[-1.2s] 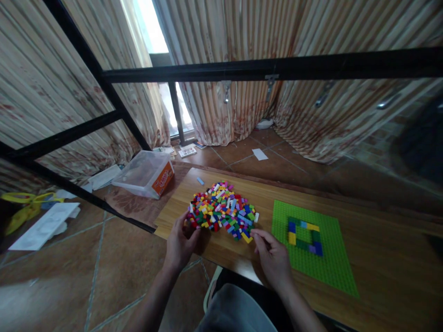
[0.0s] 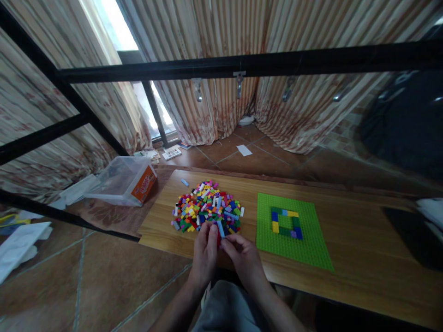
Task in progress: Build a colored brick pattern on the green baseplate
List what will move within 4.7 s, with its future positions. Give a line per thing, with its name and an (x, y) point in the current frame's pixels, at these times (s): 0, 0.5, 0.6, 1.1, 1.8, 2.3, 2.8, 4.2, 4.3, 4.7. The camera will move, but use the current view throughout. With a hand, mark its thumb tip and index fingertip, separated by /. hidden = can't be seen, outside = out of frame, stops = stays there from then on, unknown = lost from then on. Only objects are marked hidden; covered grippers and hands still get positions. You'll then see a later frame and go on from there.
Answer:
long light blue brick: (221, 228) (222, 228) (221, 227) (213, 207) hidden hidden hidden (198, 215) stops
red brick: (218, 239) (221, 241) (220, 240) (209, 221) (210, 214) (212, 210) (211, 207) hidden hidden hidden
left hand: (216, 227)/(219, 231) (217, 221)/(220, 235) (216, 220)/(219, 234) (205, 210)/(210, 213) (210, 214)/(213, 212) (211, 214)/(213, 215) (213, 208)/(213, 215) (193, 213)/(199, 209) (195, 217)/(200, 214) (204, 227)/(212, 219)
right hand: (222, 240)/(220, 245) (223, 238)/(222, 248) (222, 236)/(222, 246) (214, 212)/(214, 215) (214, 216)/(210, 218) (215, 213)/(212, 214) (212, 210)/(210, 212) (216, 226)/(212, 223) (217, 226)/(211, 224) (220, 227)/(220, 214)

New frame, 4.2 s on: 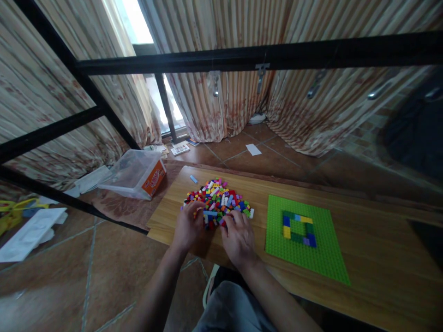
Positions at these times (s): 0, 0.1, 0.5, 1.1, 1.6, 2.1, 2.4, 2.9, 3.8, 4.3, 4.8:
red brick: hidden hidden hidden hidden (221, 222) (223, 221) hidden hidden hidden (231, 221) hidden
left hand: (202, 210)/(208, 207) (204, 215)/(210, 212) (213, 225)/(221, 218) (220, 216)/(221, 206) (218, 211)/(221, 210) (218, 208)/(223, 212) (224, 211)/(230, 214) (225, 210)/(230, 216) (225, 207)/(231, 219) (223, 206)/(231, 214) (219, 206)/(226, 212)
right hand: (225, 226)/(221, 222) (226, 226)/(220, 222) (229, 226)/(229, 213) (229, 226)/(224, 210) (224, 218)/(223, 215) (236, 210)/(229, 210) (227, 208)/(222, 208) (231, 209)/(222, 213) (232, 211)/(227, 210) (239, 212)/(232, 207) (230, 215)/(228, 210)

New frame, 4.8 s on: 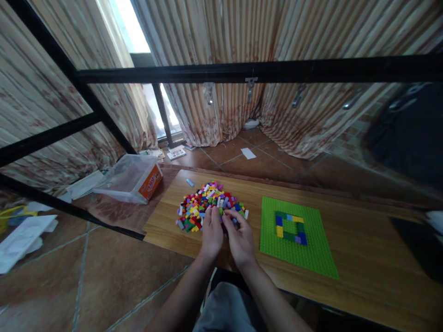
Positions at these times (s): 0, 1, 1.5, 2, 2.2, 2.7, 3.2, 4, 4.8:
lime green brick: (221, 212) (205, 210) (203, 211) (207, 216) (212, 217) hidden hidden (230, 222) hidden
left hand: (214, 208)/(221, 214) (204, 205)/(208, 213) (199, 206)/(206, 211) (205, 203)/(212, 220) (208, 205)/(216, 226) (216, 209)/(222, 226) (219, 212)/(223, 232) (224, 219)/(220, 213) (209, 219)/(214, 209)
right hand: (225, 216)/(223, 212) (225, 202)/(222, 203) (210, 205)/(200, 198) (211, 217)/(202, 210) (214, 217)/(209, 210) (218, 218)/(215, 211) (224, 215)/(220, 211) (229, 224)/(221, 215) (221, 248)/(215, 252)

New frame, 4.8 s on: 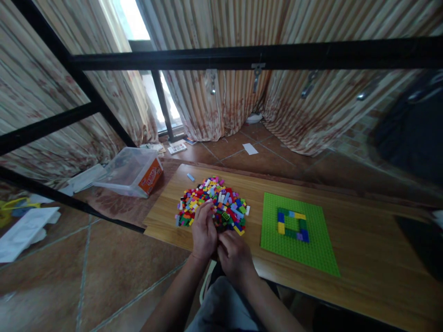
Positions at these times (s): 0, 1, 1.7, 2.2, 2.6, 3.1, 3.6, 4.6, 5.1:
gray brick: hidden hidden (287, 271) (289, 281) (287, 285) (314, 251) (323, 216) (322, 223) (319, 222)
left hand: (209, 214)/(215, 205) (181, 226)/(179, 219) (213, 238)/(210, 228) (190, 229)/(184, 213) (191, 230)/(187, 217) (204, 237)/(200, 224) (275, 233)/(274, 215) (291, 241)/(297, 231) (294, 245)/(302, 238)
right hand: (221, 243)/(215, 247) (223, 247)/(214, 241) (288, 278)/(282, 264) (292, 291)/(288, 275) (293, 298)/(287, 279) (322, 258)/(313, 249) (328, 221)/(320, 216) (329, 227)/(322, 221) (326, 228)/(319, 222)

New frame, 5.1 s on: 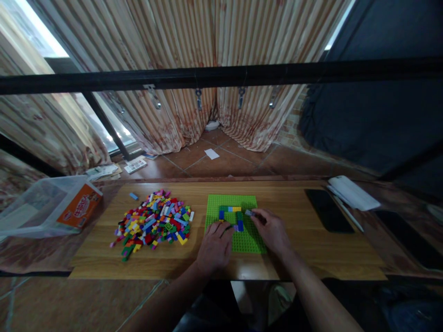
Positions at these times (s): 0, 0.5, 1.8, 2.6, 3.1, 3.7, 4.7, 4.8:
long light blue brick: (149, 223) (149, 223) (149, 223) (182, 222) (202, 222) (210, 232) stops
gray brick: (249, 213) (249, 217) (249, 219) (249, 217) (250, 215) (232, 214) stops
left hand: (230, 240)/(237, 231) (230, 239)/(238, 231) (218, 238)/(222, 228) (180, 223)/(184, 224) (198, 225)/(202, 224) (207, 236)/(210, 233) stops
right hand: (253, 216)/(250, 212) (251, 221)/(250, 210) (251, 223)/(248, 214) (249, 224)/(248, 211) (250, 221)/(248, 211) (235, 220)/(231, 210) (231, 213)/(233, 204) (231, 213)/(233, 205)

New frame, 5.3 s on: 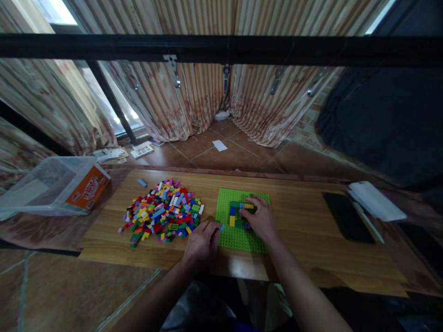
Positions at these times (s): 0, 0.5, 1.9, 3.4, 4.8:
long light blue brick: (221, 227) (220, 230) hidden hidden (205, 227)
gray brick: (242, 207) (242, 207) (246, 211) (246, 209) (250, 214)
left hand: (219, 232)/(222, 229) (219, 233)/(222, 231) (241, 210)/(240, 216) (244, 212)/(245, 215) (180, 240)/(183, 237)
right hand: (242, 209)/(245, 200) (242, 209)/(245, 199) (254, 213)/(254, 203) (251, 213)/(255, 196) (251, 228)/(250, 203)

